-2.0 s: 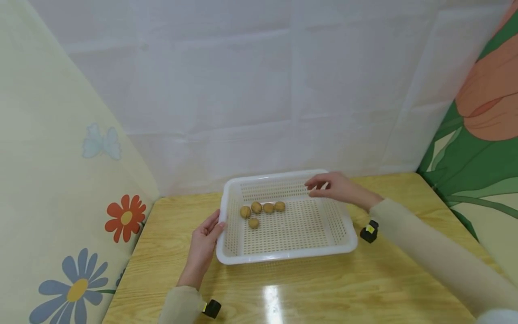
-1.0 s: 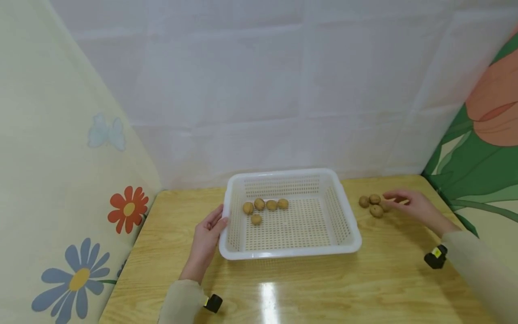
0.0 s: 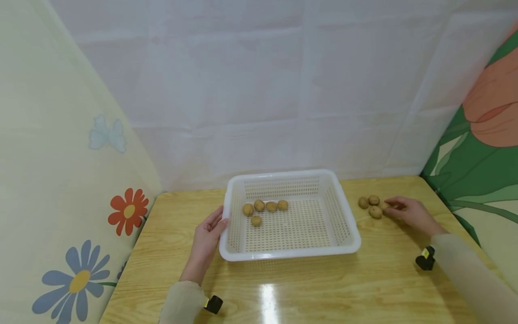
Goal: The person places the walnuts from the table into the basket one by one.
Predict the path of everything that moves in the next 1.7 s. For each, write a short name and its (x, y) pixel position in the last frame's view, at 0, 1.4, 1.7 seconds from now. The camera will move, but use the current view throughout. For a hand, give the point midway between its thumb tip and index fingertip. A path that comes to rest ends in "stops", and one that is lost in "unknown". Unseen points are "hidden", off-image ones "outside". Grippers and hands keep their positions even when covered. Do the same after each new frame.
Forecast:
brown walnut: (384, 206) (351, 187) (330, 184)
right hand: (376, 205) (342, 186) (322, 183)

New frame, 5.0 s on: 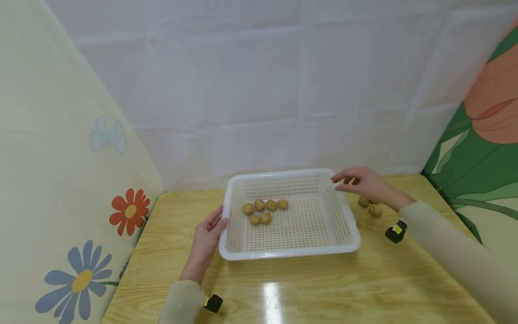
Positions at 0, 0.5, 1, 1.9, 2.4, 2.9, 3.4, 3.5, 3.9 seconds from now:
brown walnut: (376, 211) (376, 211) (376, 211) (375, 210) (375, 205) (365, 196) (336, 185) (327, 184) (304, 187)
right hand: (325, 186) (356, 193) (368, 206) (366, 208) (367, 202) (356, 193) (327, 184) (318, 184) (295, 186)

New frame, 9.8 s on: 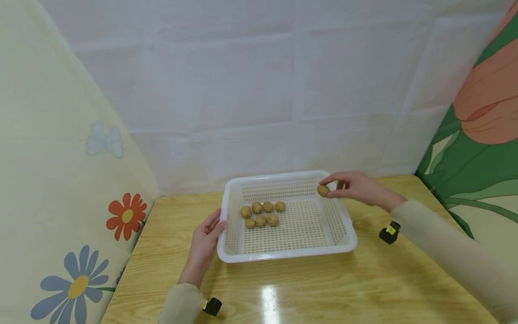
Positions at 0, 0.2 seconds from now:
brown walnut: (323, 190) (310, 189)
right hand: (315, 191) (300, 190)

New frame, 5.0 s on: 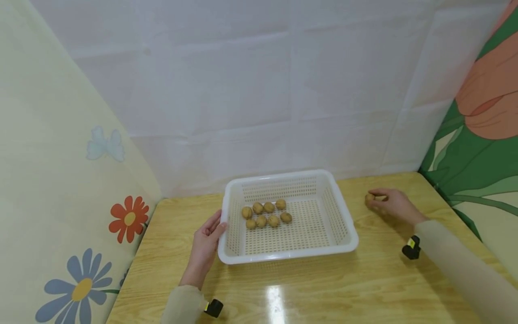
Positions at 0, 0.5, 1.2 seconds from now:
brown walnut: (370, 198) (360, 193) (332, 176)
right hand: (360, 196) (350, 192) (323, 177)

